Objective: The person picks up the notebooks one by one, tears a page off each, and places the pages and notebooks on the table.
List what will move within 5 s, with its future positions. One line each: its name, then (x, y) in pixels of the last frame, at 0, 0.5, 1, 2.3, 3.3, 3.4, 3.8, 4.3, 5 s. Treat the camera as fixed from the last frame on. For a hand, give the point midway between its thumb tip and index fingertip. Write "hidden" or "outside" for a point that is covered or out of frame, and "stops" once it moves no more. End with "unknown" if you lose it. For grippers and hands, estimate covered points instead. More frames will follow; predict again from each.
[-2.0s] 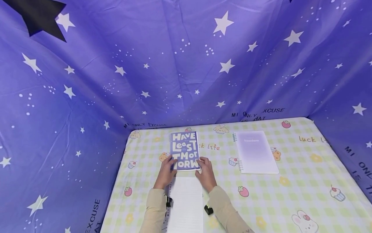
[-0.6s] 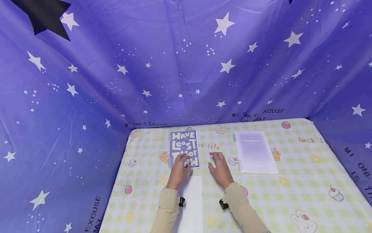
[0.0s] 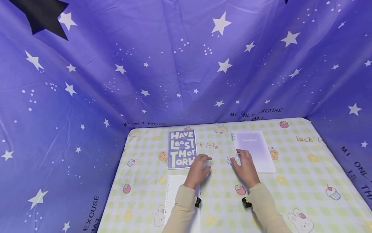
left hand: (215, 164) (231, 166) (245, 169) (253, 166) stops
right hand: (239, 155) (258, 156) (270, 161) (273, 161) (275, 160) (275, 160) (275, 161) (275, 159) (275, 154)

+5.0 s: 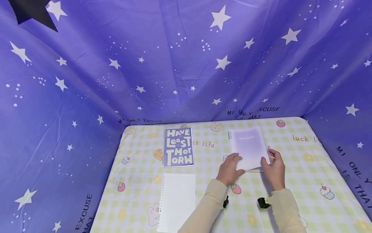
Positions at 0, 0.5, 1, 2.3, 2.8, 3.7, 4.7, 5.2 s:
pale purple spiral notebook: (249, 149) (249, 147) (246, 145) (234, 149) (233, 149) (232, 150) stops
left hand: (249, 165) (249, 162) (249, 156) (226, 143) (217, 147) (210, 161) (221, 158) (244, 161)
right hand: (272, 153) (267, 151) (255, 152) (232, 160) (229, 163) (226, 171) (231, 164) (245, 153)

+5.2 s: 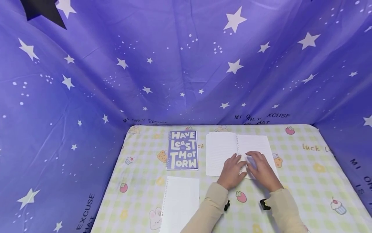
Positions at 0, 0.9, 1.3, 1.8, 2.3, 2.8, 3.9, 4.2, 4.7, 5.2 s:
left hand: (251, 168) (252, 176) unknown
right hand: (252, 160) (254, 148) (253, 144) (254, 142) (253, 143) (257, 141) (257, 157) (255, 160) stops

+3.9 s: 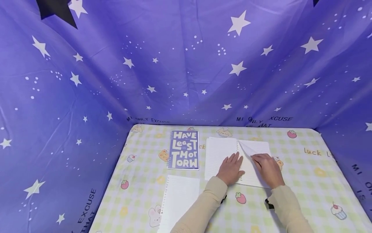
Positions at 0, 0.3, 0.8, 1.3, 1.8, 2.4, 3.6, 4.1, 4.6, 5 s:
white lined notebook page: (254, 159) (252, 159) (251, 158) (251, 157) (250, 159) (251, 162) (250, 173) (251, 178) (252, 184) (252, 185)
left hand: (249, 165) (248, 162) (248, 160) (247, 157) (246, 159) (247, 158) (245, 174) (246, 171) stops
right hand: (258, 159) (256, 162) (256, 162) (257, 163) (258, 166) (258, 171) (267, 181) (274, 191) (276, 199) (273, 201)

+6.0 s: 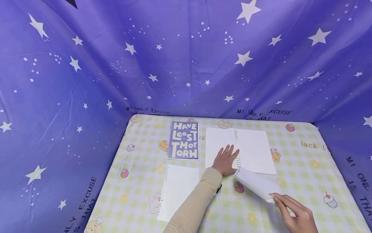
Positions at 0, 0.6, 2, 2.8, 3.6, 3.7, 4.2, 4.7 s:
white lined notebook page: (258, 184) (265, 187) (257, 196) (252, 202) (247, 202) stops
left hand: (244, 160) (247, 165) (244, 191) (238, 192) (232, 183) (230, 180) (222, 164) (219, 162)
right hand: (278, 196) (288, 189) (279, 178) (266, 180) (263, 173) (260, 171) (246, 164) (238, 166)

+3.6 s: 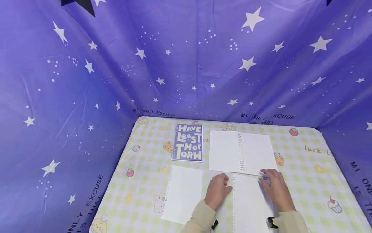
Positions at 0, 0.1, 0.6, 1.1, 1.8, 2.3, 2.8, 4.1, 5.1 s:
pale purple spiral notebook: (241, 152) (241, 152) (241, 152) (241, 152) (241, 151) (241, 151) (242, 151) (249, 151) (253, 150)
left hand: (235, 185) (234, 181) (226, 166) (223, 163) (218, 159) (221, 155) (226, 153) (249, 156) (254, 163)
right hand: (266, 176) (263, 173) (250, 166) (241, 168) (242, 168) (236, 165) (233, 162) (248, 157) (264, 157)

